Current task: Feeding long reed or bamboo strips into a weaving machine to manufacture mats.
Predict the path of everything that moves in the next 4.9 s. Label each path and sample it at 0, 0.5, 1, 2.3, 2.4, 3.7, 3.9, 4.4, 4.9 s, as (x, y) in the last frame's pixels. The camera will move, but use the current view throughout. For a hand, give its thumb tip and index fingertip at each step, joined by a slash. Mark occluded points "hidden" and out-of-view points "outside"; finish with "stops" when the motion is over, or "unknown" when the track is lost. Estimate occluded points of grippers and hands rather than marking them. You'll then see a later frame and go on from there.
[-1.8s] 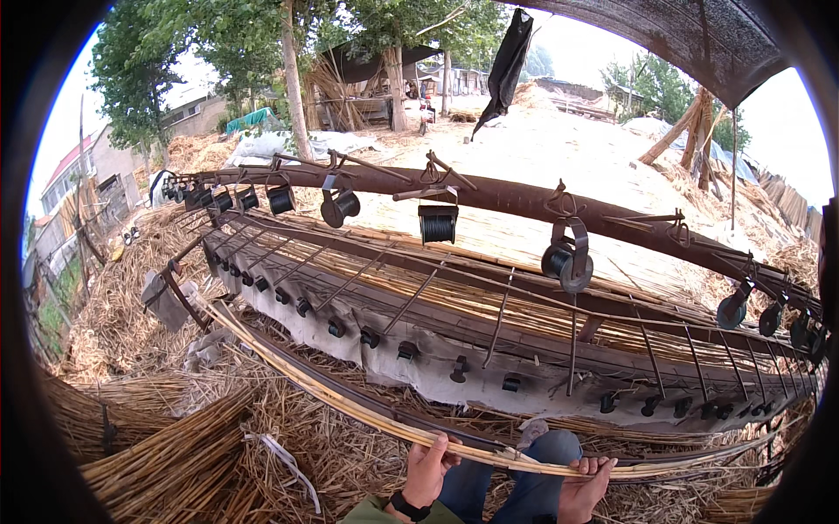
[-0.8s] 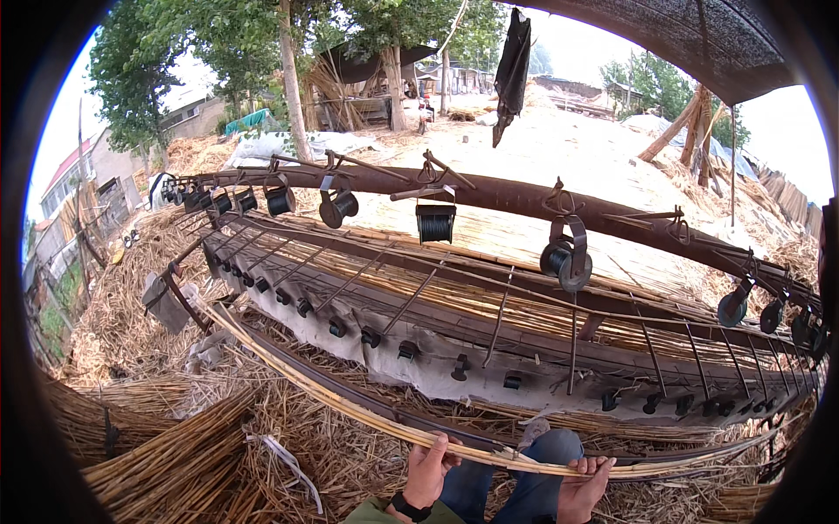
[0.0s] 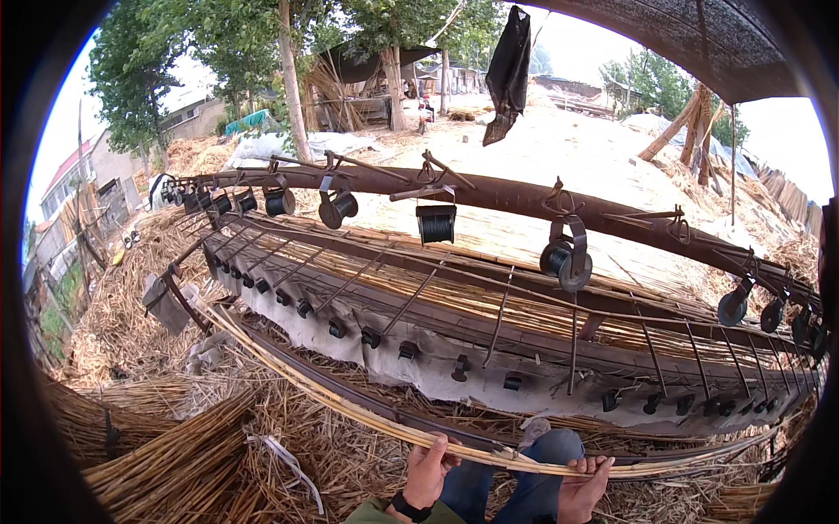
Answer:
thin bunch of long reeds: (490, 457) (490, 457) (489, 458) (488, 457) (488, 457) (480, 453) (477, 452) stops
left hand: (439, 439)/(445, 438) (439, 438)/(445, 438) (437, 439)/(444, 438) (437, 439)/(443, 440) (437, 438)/(443, 439) (428, 434)/(430, 433) (424, 432)/(426, 431) (407, 424)/(404, 421) (392, 422)/(387, 417)
right hand: (617, 459)/(600, 464) (616, 458)/(599, 463) (615, 458)/(598, 463) (611, 458)/(594, 463) (611, 458)/(594, 463) (590, 458)/(575, 461) (587, 458)/(572, 459) (581, 460)/(567, 459) (565, 465)/(556, 462)

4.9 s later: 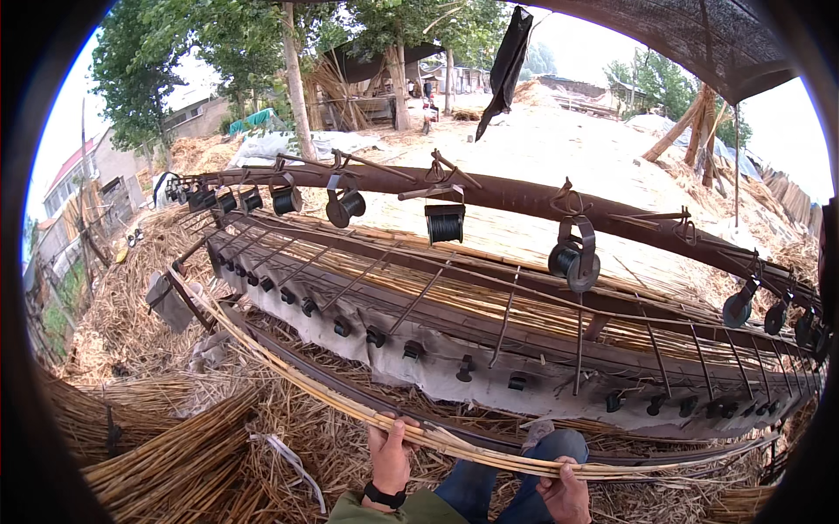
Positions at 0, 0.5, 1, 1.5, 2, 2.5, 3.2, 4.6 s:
thin bunch of long reeds: (477, 452) (475, 455) (473, 459) (469, 451) (464, 450) (460, 448) (456, 446) (464, 449)
left hand: (398, 422)/(393, 417) (429, 436)/(423, 432) (445, 445)/(437, 439) (393, 418)/(387, 412) (384, 416)/(378, 410) unknown
right hand: (570, 465)/(561, 462) (535, 471)/(524, 459) (551, 462)/(536, 465) (600, 463)/(585, 463) (593, 466)/(581, 463) unknown

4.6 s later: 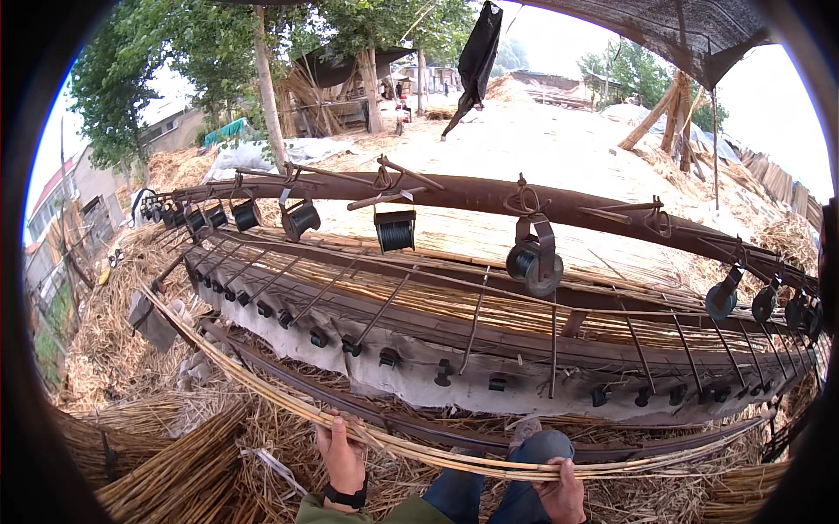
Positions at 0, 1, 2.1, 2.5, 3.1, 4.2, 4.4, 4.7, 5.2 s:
thin bunch of long reeds: (440, 457) (437, 456) (435, 457) (434, 457) (434, 456) (468, 466) (471, 466) (471, 467) (459, 465)

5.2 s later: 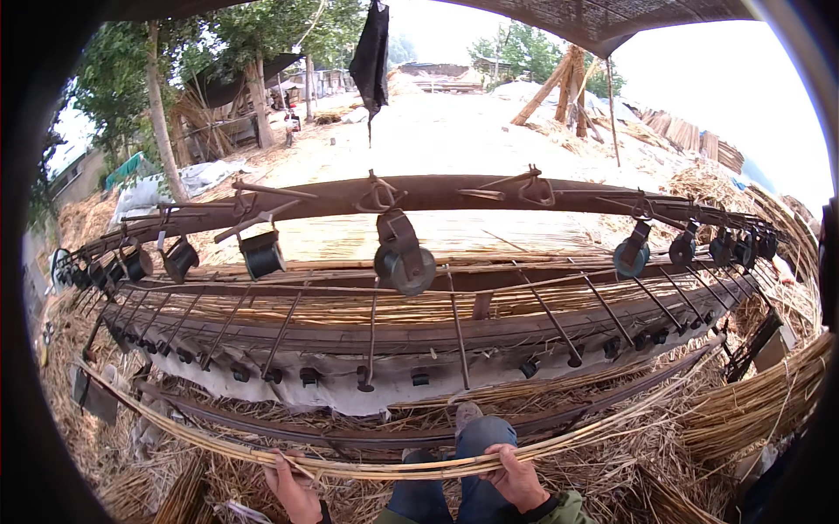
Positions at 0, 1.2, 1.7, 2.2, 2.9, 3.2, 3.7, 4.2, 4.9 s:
thin bunch of long reeds: (401, 472) (361, 463) (360, 465) (364, 470) (359, 473) (358, 473) (351, 475) (345, 481) (254, 453)
left hand: (276, 460)/(278, 451) (253, 444)/(256, 441) (239, 444)/(243, 441) (226, 442)/(232, 442) (212, 448)/(216, 443) (216, 448)/(220, 445) (207, 450)/(215, 447) (200, 453)/(209, 449) (175, 423)/(183, 424)
right hand: (506, 448)/(489, 453) (555, 424)/(538, 427) (554, 428)/(536, 431) (554, 428)/(543, 433) (548, 436)/(539, 431) (549, 434)/(540, 429) (545, 431)/(533, 432) (540, 441)/(534, 443) (533, 437)/(518, 433)

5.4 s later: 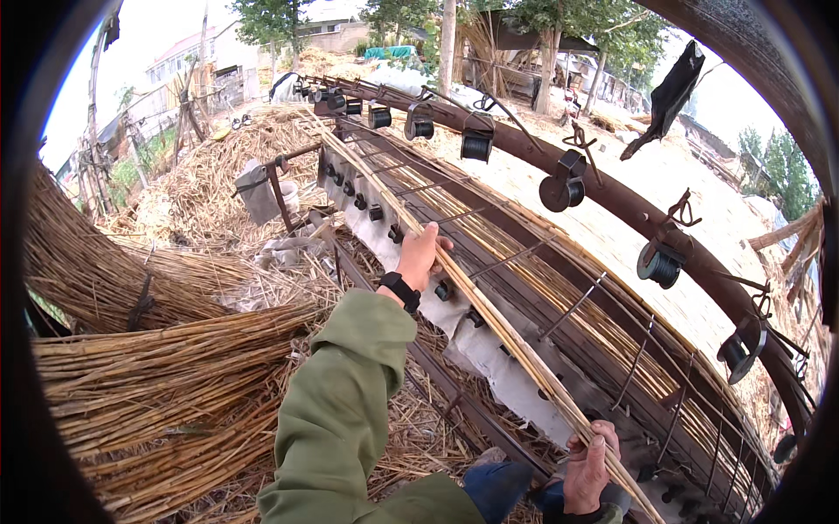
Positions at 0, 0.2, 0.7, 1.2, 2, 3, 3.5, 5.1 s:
thin bunch of long reeds: (496, 321) (499, 319) (500, 325) (538, 337) (544, 333) (575, 362) (603, 325) (603, 325)
single long reed: hidden hidden hidden hidden hidden (561, 350) (564, 341) (618, 394)
left hand: (433, 224)/(438, 236) (454, 245)/(458, 258) (459, 253)/(465, 266) (488, 270)/(496, 280) (485, 256)/(489, 266) (461, 233)/(459, 241) (445, 231)/(446, 238) (556, 310)/(552, 314)
right hand: (602, 436)/(595, 428) (567, 397)/(560, 390) (558, 407)/(555, 395) (637, 447)/(633, 433) (632, 439)/(627, 424) (655, 407)/(645, 397) (673, 392)/(669, 380) (679, 469)/(659, 473)

